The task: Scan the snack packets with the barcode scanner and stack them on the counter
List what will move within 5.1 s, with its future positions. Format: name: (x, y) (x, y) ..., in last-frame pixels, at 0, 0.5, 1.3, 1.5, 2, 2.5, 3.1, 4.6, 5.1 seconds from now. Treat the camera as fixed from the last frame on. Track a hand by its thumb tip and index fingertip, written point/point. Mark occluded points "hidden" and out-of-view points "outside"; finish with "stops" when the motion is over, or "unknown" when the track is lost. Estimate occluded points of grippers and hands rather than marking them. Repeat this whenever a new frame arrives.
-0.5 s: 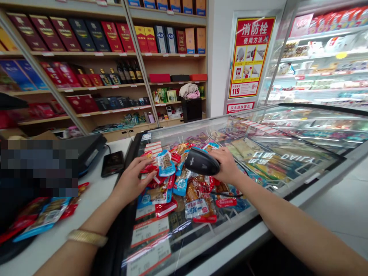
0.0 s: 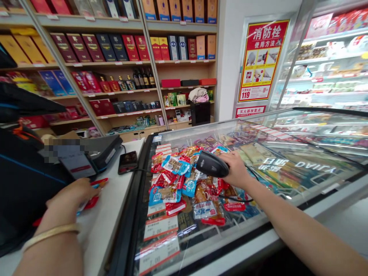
black barcode scanner: (212, 165) (212, 164) (207, 175) (207, 176) (212, 171) (210, 169) (210, 171) (212, 168) (212, 166)
blue snack packet: (97, 189) (110, 179) (162, 172) (162, 172) (163, 183) stops
red snack packet: (95, 192) (95, 192) (95, 192) (95, 192) (95, 192) (114, 178) (165, 155) hidden hidden
long red snack packet: (62, 203) (62, 203) (62, 203) (62, 203) (62, 203) (62, 203) (62, 203) hidden (130, 159)
right hand: (216, 170)/(214, 165) (216, 170)/(213, 164) (212, 178)/(209, 173) (212, 178)/(208, 173) (215, 173)/(212, 169) (214, 173)/(211, 167) (211, 178)/(210, 171) (215, 172)/(213, 169) (215, 171)/(212, 165)

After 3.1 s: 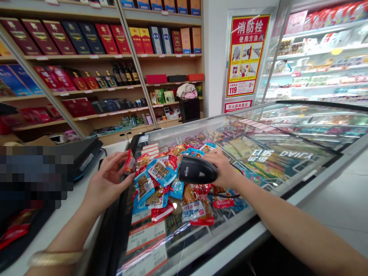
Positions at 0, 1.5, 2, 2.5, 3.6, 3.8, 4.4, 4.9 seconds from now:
long red snack packet: (18, 225) hidden (104, 166) (135, 169) (118, 164) (118, 165) (132, 177) (139, 172)
left hand: (135, 173)/(129, 154) (66, 203)/(59, 195) (115, 166)/(109, 160) (140, 170)/(138, 163) (117, 165)/(117, 157) (119, 165)/(118, 159) (139, 173)/(131, 157) (145, 175)/(138, 156)
right hand: (199, 178)/(198, 171) (204, 171)/(201, 168) (203, 169)/(200, 164) (201, 173)/(198, 167) stops

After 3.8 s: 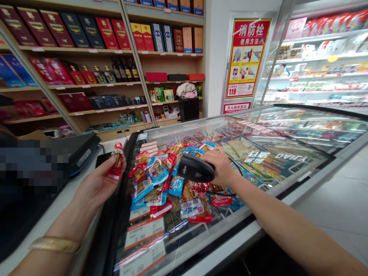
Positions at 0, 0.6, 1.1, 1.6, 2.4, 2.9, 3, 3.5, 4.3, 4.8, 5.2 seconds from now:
black barcode scanner: (196, 169) (197, 169) (196, 169) (190, 181) (203, 150) (195, 146) (195, 145) (200, 143) (206, 136) (205, 139) (202, 143)
small blue snack packet: (158, 169) (158, 169) (158, 169) (158, 169) (158, 169) (158, 169) (158, 169) (158, 169) (150, 146) (148, 159) (141, 163)
long red snack packet: (117, 162) (132, 173) (138, 169) (141, 177) (144, 175) hidden hidden hidden hidden hidden hidden
left hand: (118, 161)/(117, 155) (139, 170)/(131, 154) (145, 171)/(138, 153) (153, 184)/(155, 161) (154, 184)/(146, 158) (168, 166)/(158, 150) (169, 164)/(159, 149) (146, 152)/(141, 148) (139, 145)/(144, 147) (142, 157)/(146, 145) (138, 150)/(146, 139)
right hand: (200, 172)/(197, 165) (199, 172)/(197, 165) (199, 173)/(197, 167) (197, 175)/(193, 172) (205, 157)/(206, 150) (202, 154)/(200, 147) (201, 152)/(200, 146) (204, 151)/(203, 144) (207, 145)/(208, 142) (205, 149)/(208, 146) (203, 152)/(205, 148)

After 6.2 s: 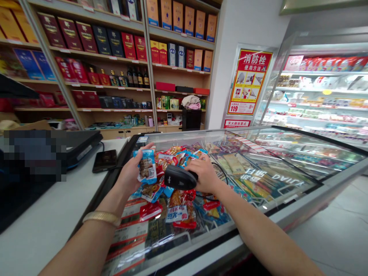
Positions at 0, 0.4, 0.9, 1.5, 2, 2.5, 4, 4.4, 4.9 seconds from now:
black barcode scanner: (181, 178) (186, 169) (199, 155) (198, 155) (198, 156) (190, 163) stops
small blue snack packet: (147, 166) (141, 164) (97, 180) (43, 200) stops
blue snack packet: hidden hidden (140, 186) (140, 186) (142, 175) (142, 160) (75, 182) (61, 190) (61, 190)
red snack packet: hidden hidden hidden hidden hidden hidden hidden (159, 169) (151, 160)
left hand: (144, 148)/(151, 143) (135, 149)/(143, 145) unknown
right hand: (187, 181)/(184, 174) (190, 175)/(188, 168) (200, 161)/(201, 157) (200, 162)/(200, 157) (198, 163)/(199, 157) (193, 170)/(192, 163) stops

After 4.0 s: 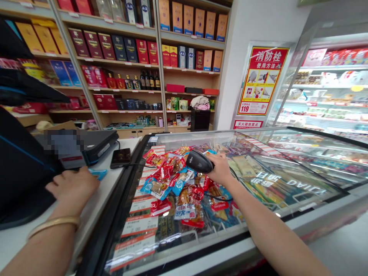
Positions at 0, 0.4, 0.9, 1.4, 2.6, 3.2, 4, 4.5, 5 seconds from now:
blue snack packet: (97, 175) (90, 179) stops
red snack packet: hidden (169, 168) (162, 158) (162, 157) (104, 177) stops
red snack packet: hidden hidden hidden hidden (168, 168) (160, 161) (154, 158) (123, 165) (91, 172)
left hand: (101, 165)/(96, 170) (173, 173)/(171, 159) (166, 161)/(163, 158) (164, 158)/(159, 159) (167, 174)/(167, 164) (164, 168)/(161, 161) (158, 161)/(153, 157) unknown

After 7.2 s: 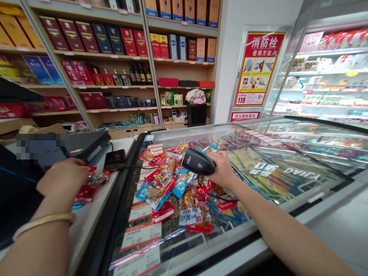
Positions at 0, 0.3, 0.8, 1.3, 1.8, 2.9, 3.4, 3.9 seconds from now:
red snack packet: (151, 158) (151, 158) (151, 158) (136, 150) (145, 153) hidden (67, 189) (67, 189)

